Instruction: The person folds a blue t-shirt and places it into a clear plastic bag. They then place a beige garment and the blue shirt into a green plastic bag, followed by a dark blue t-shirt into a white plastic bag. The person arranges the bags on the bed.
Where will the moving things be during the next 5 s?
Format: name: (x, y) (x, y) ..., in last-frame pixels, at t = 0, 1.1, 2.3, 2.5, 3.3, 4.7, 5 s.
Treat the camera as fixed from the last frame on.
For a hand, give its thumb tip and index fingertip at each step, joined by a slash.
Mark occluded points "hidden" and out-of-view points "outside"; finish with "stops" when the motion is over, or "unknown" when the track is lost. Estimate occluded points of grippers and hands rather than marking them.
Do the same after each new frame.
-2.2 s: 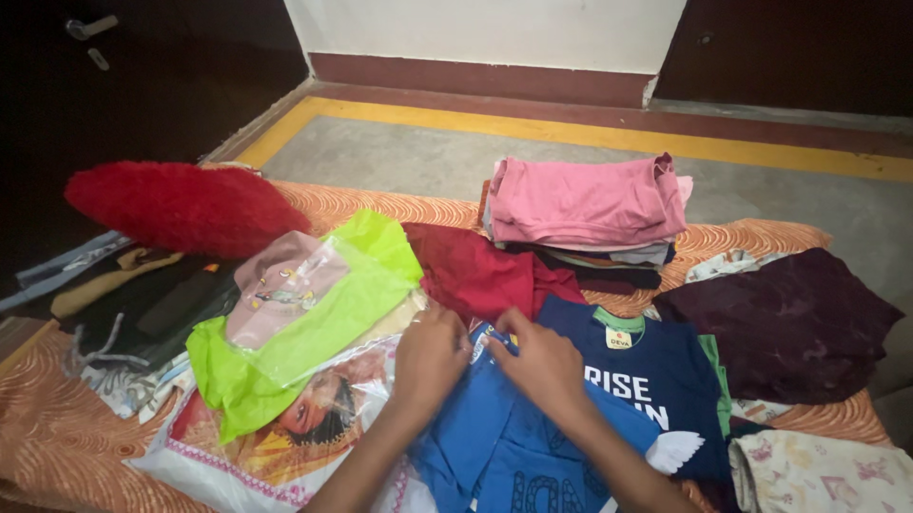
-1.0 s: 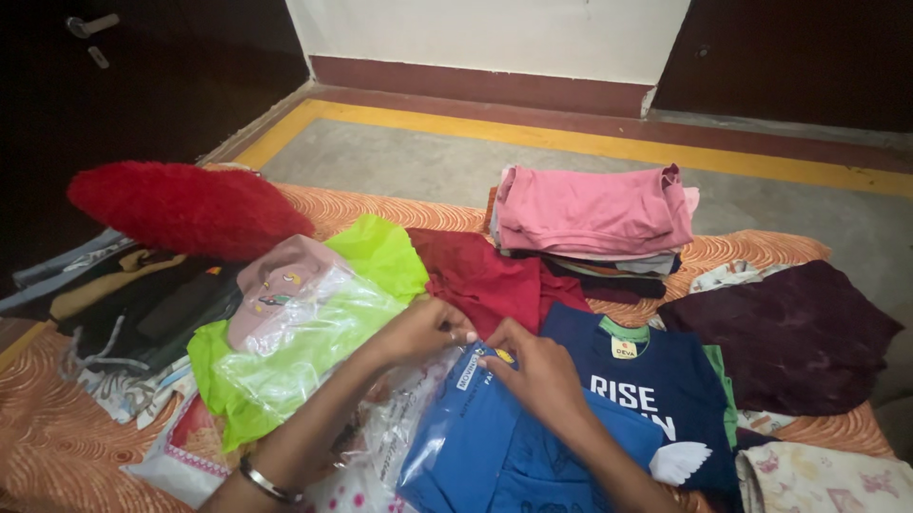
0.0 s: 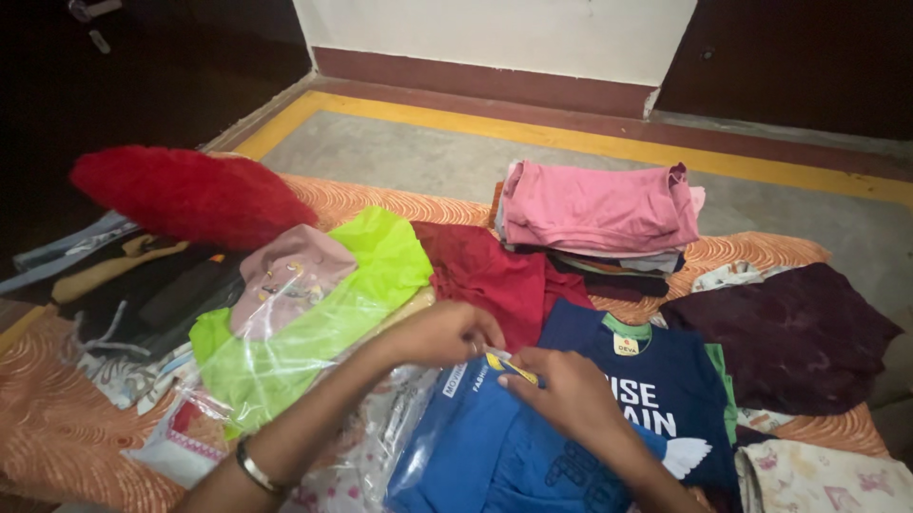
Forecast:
blue printed t-shirt: (506, 453) (462, 412) (483, 368) (486, 366) (484, 365) (463, 377) (465, 367)
clear plastic bag: (349, 385) (382, 298) (366, 267) (372, 272) (380, 266) (382, 273) (428, 258)
left hand: (480, 348)/(499, 343) (339, 329)/(311, 320) (379, 356)/(394, 333) (391, 358)/(389, 318) (378, 361)/(371, 348) (466, 308)/(472, 282) (378, 317)/(371, 314)
right hand: (501, 380)/(513, 370) (495, 334)/(492, 341) (390, 415)/(391, 327) (408, 384)/(400, 325) (392, 384)/(388, 335) (492, 332)/(494, 306) (511, 330)/(507, 314)

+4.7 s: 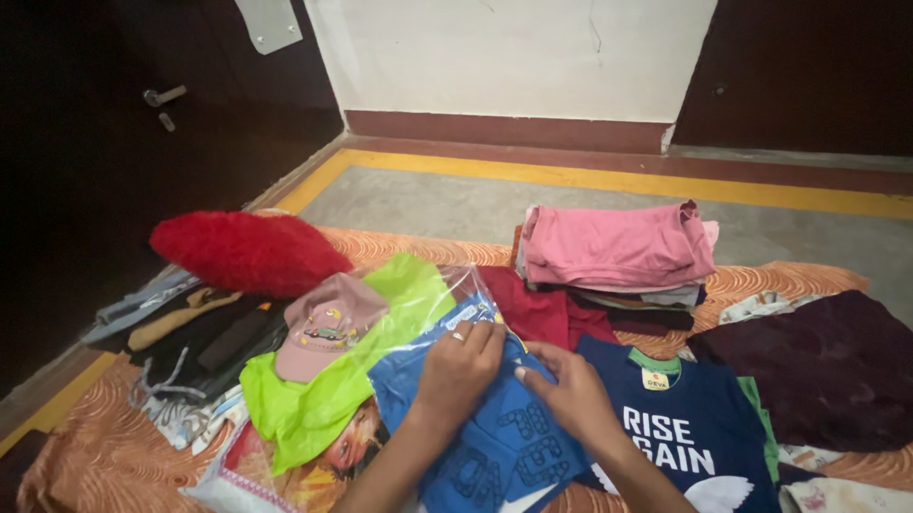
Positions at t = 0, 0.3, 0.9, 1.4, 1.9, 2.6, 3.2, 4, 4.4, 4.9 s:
blue printed t-shirt: (492, 420) (494, 410) (485, 416) (451, 389) (449, 371) (444, 327) (460, 363) (422, 339) (446, 314) (448, 326)
clear plastic bag: (414, 321) (456, 304) (436, 316) (394, 331) (397, 336) (402, 321) (435, 322) (420, 315) (444, 313) (444, 319)
left hand: (492, 352)/(498, 327) (410, 362)/(404, 359) (429, 439)/(422, 408) (439, 416)/(398, 376) (391, 391)/(383, 373) (381, 360)/(405, 337) (398, 343)/(436, 327) (485, 358)/(484, 319) (517, 379)/(536, 360) (468, 398)/(468, 348)
right hand: (520, 375)/(520, 350) (538, 373)/(534, 357) (530, 426)/(532, 340) (461, 462)/(481, 383) (493, 435)/(489, 403) (493, 421)/(494, 396) (498, 433)/(510, 422) (495, 443)/(497, 428) (499, 417)/(502, 405) (482, 405)/(497, 349)

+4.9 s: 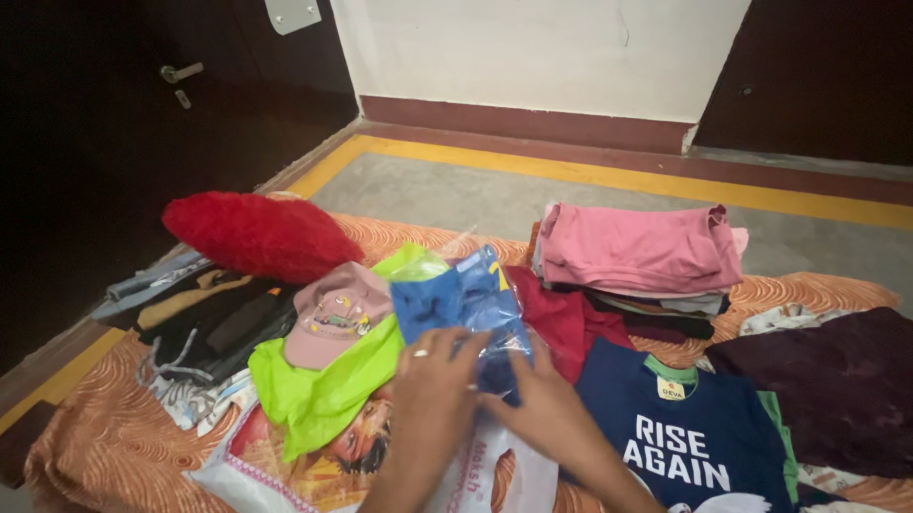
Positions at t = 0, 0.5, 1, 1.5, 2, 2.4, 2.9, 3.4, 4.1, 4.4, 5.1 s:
blue printed t-shirt: (461, 313) (466, 336) (484, 251) (616, 305) (639, 316) (665, 289) (708, 340) (767, 452) (663, 479) (663, 491) (657, 484)
clear plastic bag: (456, 306) (462, 317) (484, 268) (619, 317) (639, 325) (668, 282) (714, 327) (764, 447) (668, 468) (666, 478) (656, 472)
left hand: (479, 388)/(481, 337) (429, 435)/(426, 385) (388, 209)/(380, 172) (472, 250)/(479, 226) (542, 252)/(539, 240) (572, 172)/(559, 176) (602, 149)/(601, 171) (570, 262)/(579, 274) (630, 349)/(653, 330) (724, 492)/(726, 433) (719, 498)/(720, 438)
right hand: (490, 395)/(509, 340) (549, 352)/(553, 333) (602, 130)/(577, 130) (643, 199)/(637, 195) (718, 205)/(708, 195) (823, 165)/(824, 139) outside/(911, 149) (779, 294)/(757, 271) (808, 454)/(798, 406) (762, 407)/(744, 375) (740, 396)/(723, 383)

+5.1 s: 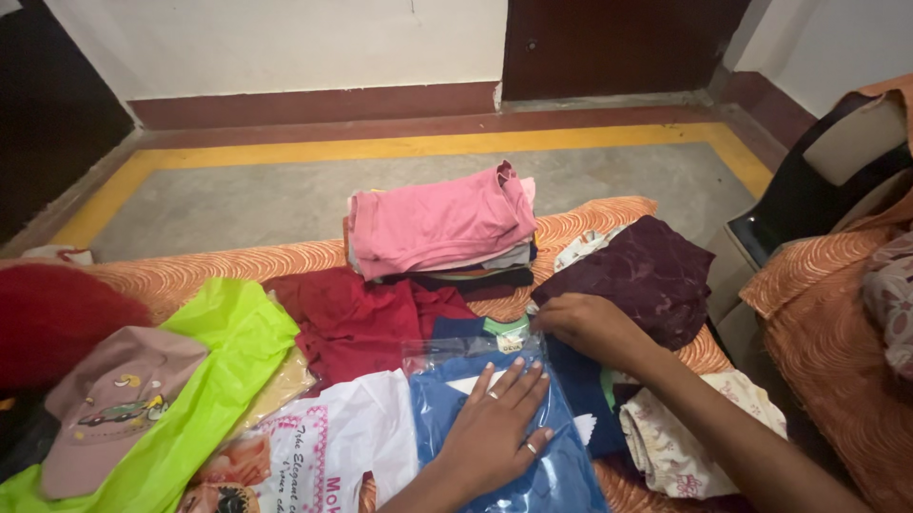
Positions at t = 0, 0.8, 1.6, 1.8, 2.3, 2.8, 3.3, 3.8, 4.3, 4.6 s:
left hand: (549, 434)/(542, 378) (550, 433)/(530, 362) (551, 430)/(528, 361) (551, 428)/(526, 357) (549, 431)/(526, 358) (549, 426)/(524, 357) (550, 425)/(518, 359) (547, 425)/(514, 356) (534, 423)/(506, 361) (536, 425)/(505, 359)
right hand: (551, 334)/(537, 326) (534, 320)/(534, 315) (537, 291)/(537, 288) (556, 338)/(534, 324) (542, 328)/(539, 326) (525, 309)/(526, 312) (514, 358)/(497, 329) (502, 332)/(495, 325) (493, 339)/(476, 319) (461, 356)/(462, 340)

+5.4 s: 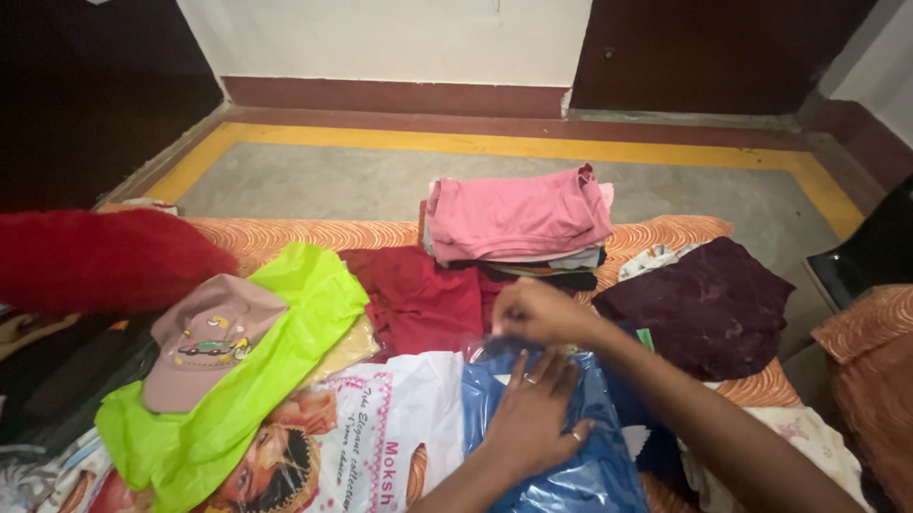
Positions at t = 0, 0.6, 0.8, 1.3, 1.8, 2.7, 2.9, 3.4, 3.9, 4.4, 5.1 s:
blue printed t-shirt: (549, 439) (547, 440) (545, 441) (545, 446) (544, 450) (549, 461) (543, 445) (411, 491) (425, 506) (689, 301) (704, 308)
clear plastic bag: (546, 427) (544, 423) (542, 424) (545, 442) (545, 448) (549, 455) (543, 441) (411, 488) (425, 506) (689, 301) (704, 308)
neon green plastic bag: (278, 353) (278, 353) (278, 353) (278, 353) (278, 353) (278, 353) (278, 353) (278, 353) (278, 353) (278, 353) (224, 338)
pink cap: (211, 339) (211, 339) (211, 339) (211, 339) (211, 339) (211, 339) (211, 339) (211, 339) (211, 339) (211, 339) (159, 333)
beige garment in clear packet: (349, 348) (349, 348) (349, 348) (349, 348) (349, 348) (349, 348) (349, 348) (349, 348) (349, 348) (349, 348) (297, 325)
left hand: (589, 427)/(568, 362) (481, 345)/(473, 305) (479, 343)/(469, 304) (466, 362)/(472, 352) (470, 384)/(483, 348) (494, 369)/(487, 338) (470, 350)/(475, 326) (392, 300)/(447, 304) (383, 290)/(439, 292) (454, 325)/(462, 308) (222, 321)/(209, 319)
right hand: (501, 331)/(502, 323) (570, 328)/(559, 313) (583, 349)/(565, 322) (594, 355)/(596, 348) (596, 383)/(580, 365) (566, 362)/(577, 359) (573, 362)/(574, 352) (424, 495)/(411, 425) (417, 490)/(414, 472) (750, 255)/(752, 244) (349, 340)/(329, 318)

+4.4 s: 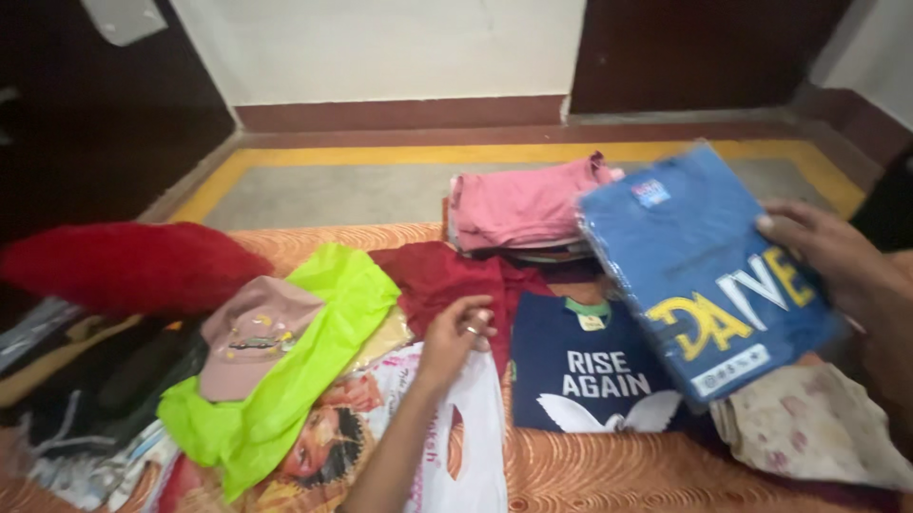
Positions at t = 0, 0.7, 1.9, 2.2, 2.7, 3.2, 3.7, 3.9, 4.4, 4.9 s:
blue printed t-shirt: (706, 278) (724, 284) stops
clear plastic bag: (706, 278) (724, 284) stops
neon green plastic bag: (302, 356) (268, 335) (285, 327) (305, 339) (361, 485) stops
pink cap: (257, 336) (211, 330) (221, 324) (234, 326) (263, 371) stops
beige garment in clear packet: (382, 339) (334, 319) (488, 308) (511, 337) (502, 333) (523, 296) (528, 292) (531, 292) (556, 290) (548, 290)
left hand: (484, 310)/(489, 294) (264, 319)/(253, 319) (266, 309)/(262, 288) (288, 307)/(282, 292) (410, 273)/(408, 257) (447, 289)/(461, 286) (452, 280)/(463, 262) (452, 282)/(459, 258) (463, 284)/(467, 246) (444, 259)/(448, 236)
right hand: (761, 225)/(762, 217) (385, 329)/(366, 309) (500, 191)/(486, 203) (565, 292)/(547, 268) (577, 314)/(564, 290) (608, 282)/(598, 261) (645, 270)/(613, 264) (652, 268)/(620, 266) (674, 264)/(649, 266) (670, 261)/(655, 250)

